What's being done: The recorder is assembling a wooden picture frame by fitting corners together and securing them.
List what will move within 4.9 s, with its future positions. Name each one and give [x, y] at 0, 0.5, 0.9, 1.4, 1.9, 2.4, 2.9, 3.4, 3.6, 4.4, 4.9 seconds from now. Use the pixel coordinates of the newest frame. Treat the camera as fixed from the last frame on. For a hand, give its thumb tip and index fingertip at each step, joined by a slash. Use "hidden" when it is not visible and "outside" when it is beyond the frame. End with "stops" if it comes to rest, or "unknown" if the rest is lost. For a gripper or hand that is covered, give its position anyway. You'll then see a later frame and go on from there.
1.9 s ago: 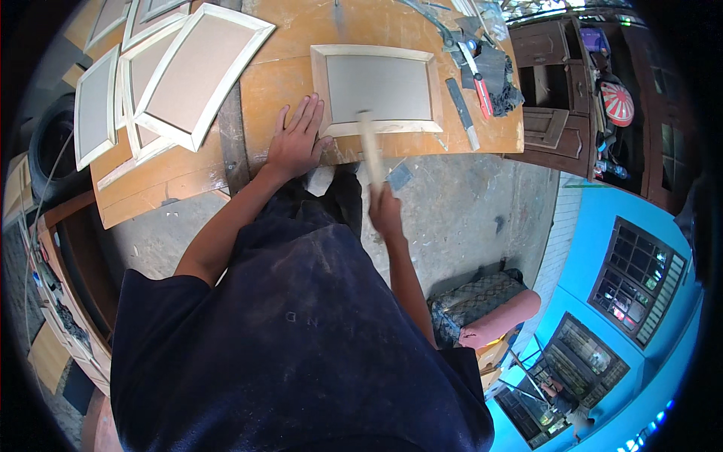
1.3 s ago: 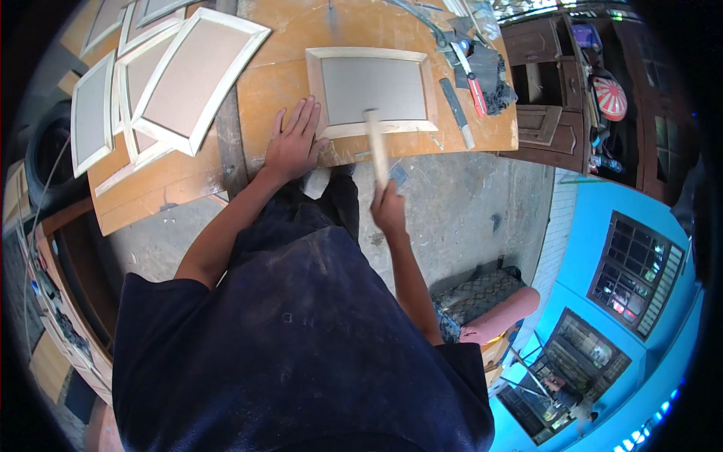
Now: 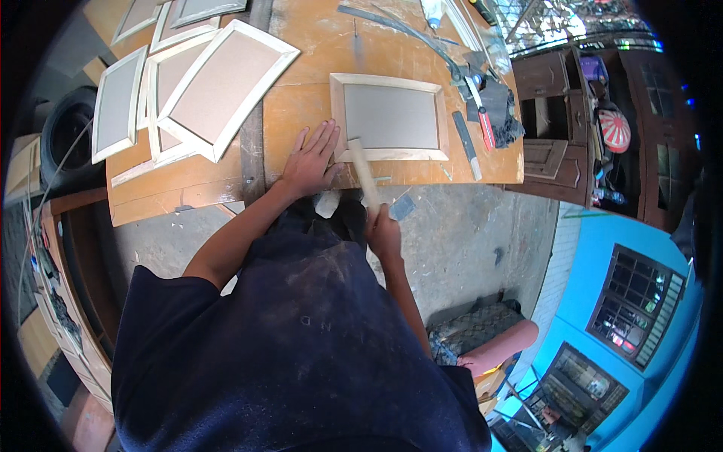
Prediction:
flat wooden sanding stick: [367, 183] [384, 175] [355, 191] [406, 186] [351, 191] [392, 177] [390, 163] [381, 171] [363, 180] [354, 186] [366, 180]
left hand: [341, 162]/[338, 126] [341, 163]/[340, 126] [340, 163]/[341, 128] [352, 157]/[355, 130] [344, 152]/[347, 124] stops
right hand: [372, 206]/[382, 209] [382, 200]/[388, 206] [360, 215]/[368, 221] [384, 207]/[389, 214] [352, 214]/[360, 217] [371, 200]/[377, 204] [362, 201]/[385, 178] [359, 203]/[383, 186] [347, 213]/[370, 193] stops

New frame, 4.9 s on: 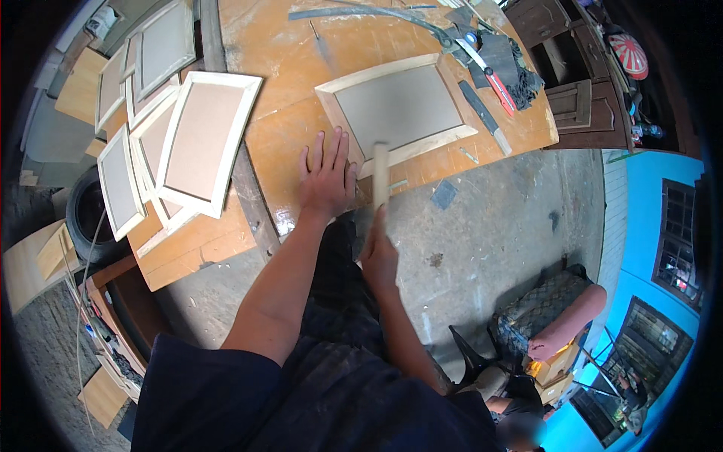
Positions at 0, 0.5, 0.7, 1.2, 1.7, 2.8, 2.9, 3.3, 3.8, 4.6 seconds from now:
flat wooden sanding stick: [381, 190] [394, 173] [395, 174] [386, 181] [399, 180] [438, 163] [462, 146] [458, 148] [468, 143] [430, 163]
right hand: [368, 231]/[385, 204] [379, 219]/[396, 193] [380, 213]/[401, 188] [374, 221]/[393, 195] [384, 213]/[407, 190] [421, 194]/[441, 176] [442, 173]/[459, 158] [436, 178]/[452, 160] [445, 170]/[461, 154] [411, 199]/[428, 178]

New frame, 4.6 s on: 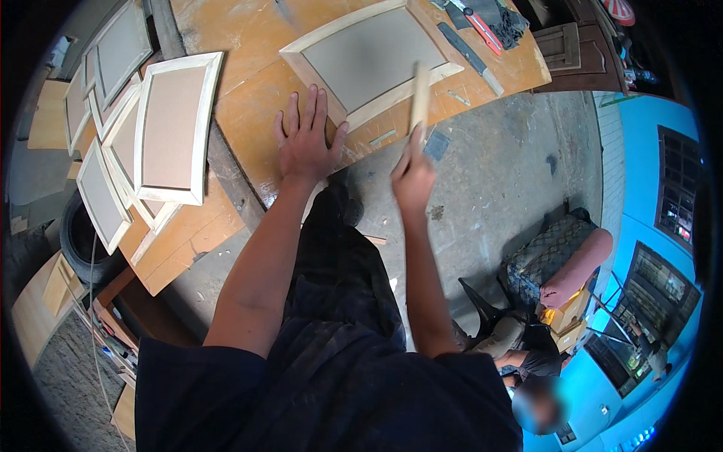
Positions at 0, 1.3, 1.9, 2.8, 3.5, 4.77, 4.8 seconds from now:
flat wooden sanding stick: [419, 111] [365, 142] [376, 113] [403, 108] [414, 112] [435, 108] [445, 97]
right hand: [404, 151]/[419, 127] [358, 187]/[366, 160] [362, 159]/[374, 131] [391, 147]/[403, 125] [400, 152]/[412, 132] [411, 140]/[425, 125] [421, 129]/[434, 116]

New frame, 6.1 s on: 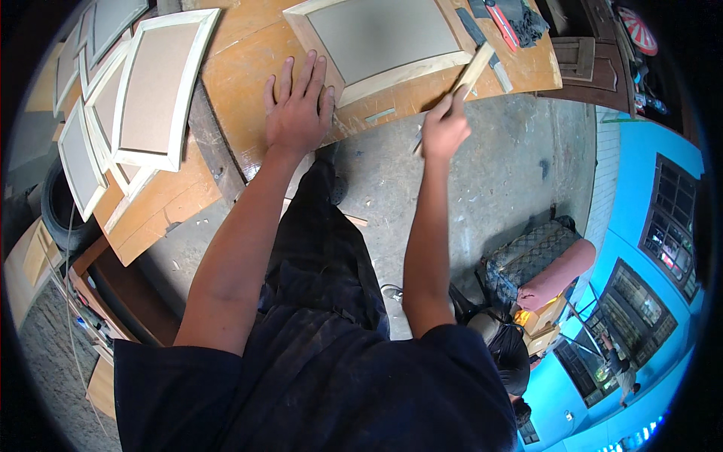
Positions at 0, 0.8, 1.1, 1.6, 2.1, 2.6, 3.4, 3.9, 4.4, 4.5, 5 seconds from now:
wooden picture frame with grey backing: [380, 34] [380, 34] [380, 34] [380, 34] [380, 34] [380, 34] [380, 34] [380, 34] [382, 31] [379, 33] [362, 21]
flat wooden sanding stick: [468, 82] [429, 88] [380, 114] [368, 111] [388, 90] [382, 79] [402, 120] [445, 119] [470, 59] [471, 46] outside
left hand: [329, 91]/[322, 59] [330, 90]/[323, 57] [330, 91]/[322, 58] [331, 88]/[323, 56] [332, 88]/[324, 56] [331, 87]/[326, 55] [330, 88]/[324, 57] [330, 95]/[321, 61] [340, 109]/[306, 61] [336, 109]/[304, 64] [299, 86]/[280, 69]
right hand: [441, 101]/[459, 89] [408, 118]/[422, 101] [367, 146]/[385, 122] [358, 149]/[374, 124] [366, 137]/[381, 110] [352, 132]/[370, 104] [378, 164]/[402, 139] [420, 136]/[439, 138] [446, 65]/[459, 80] [446, 52]/[458, 65] [425, 3]/[436, 2]

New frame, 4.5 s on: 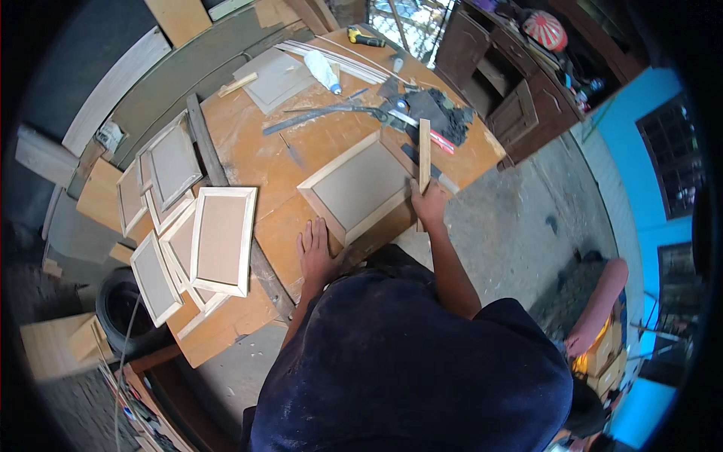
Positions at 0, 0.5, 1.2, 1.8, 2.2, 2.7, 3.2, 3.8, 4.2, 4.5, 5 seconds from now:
wooden picture frame with grey backing: [361, 184] [349, 177] [332, 138] [362, 80] [376, 74] [360, 76] [347, 117] [356, 136] [337, 161] [339, 179] [340, 191]
flat wooden sanding stick: [425, 166] [385, 124] [411, 99] [477, 73] [497, 71] [509, 75] [475, 91] [474, 124] [465, 139] [459, 164] [417, 225]
left hand: [348, 247]/[319, 219] [320, 235]/[304, 225] [281, 187]/[264, 184] [302, 139]/[252, 118] [311, 142]/[252, 116] [287, 149]/[230, 134] [275, 170]/[232, 167] [278, 176]/[250, 170] [350, 214]/[291, 205] [368, 242]/[326, 221] [342, 228]/[324, 215]
right hand: [409, 180]/[423, 184] [386, 146]/[394, 140] [398, 105]/[397, 107] [456, 79]/[454, 82] [479, 79]/[475, 78] [481, 84]/[483, 78] [449, 104]/[454, 101] [448, 133]/[453, 128] [436, 147]/[444, 145] [427, 167]/[440, 166] [412, 244]/[417, 243]

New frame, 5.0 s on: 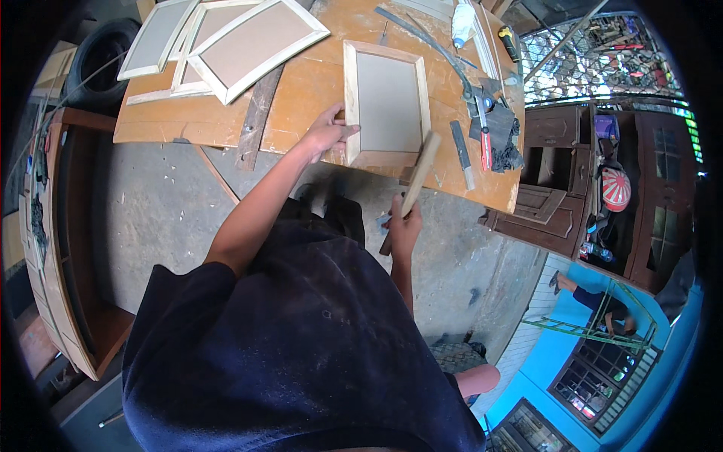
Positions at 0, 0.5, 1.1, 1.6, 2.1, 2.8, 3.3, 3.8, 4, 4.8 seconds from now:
flat wooden sanding stick: [413, 186] [393, 191] [398, 186] [367, 188] [401, 186] [409, 184] [383, 182] [426, 196] [428, 200] [429, 161]
left hand: [359, 129]/[352, 107] [349, 134]/[344, 108] [350, 155]/[341, 119] [348, 154]/[341, 121] unknown
right hand: [397, 195]/[399, 199] [374, 207]/[393, 197] [383, 199]/[389, 199] [366, 208]/[377, 199] [383, 202]/[390, 197] [388, 197]/[393, 196] [374, 198]/[383, 192] [415, 202]/[412, 203] [416, 208]/[412, 210] [419, 177]/[420, 177]

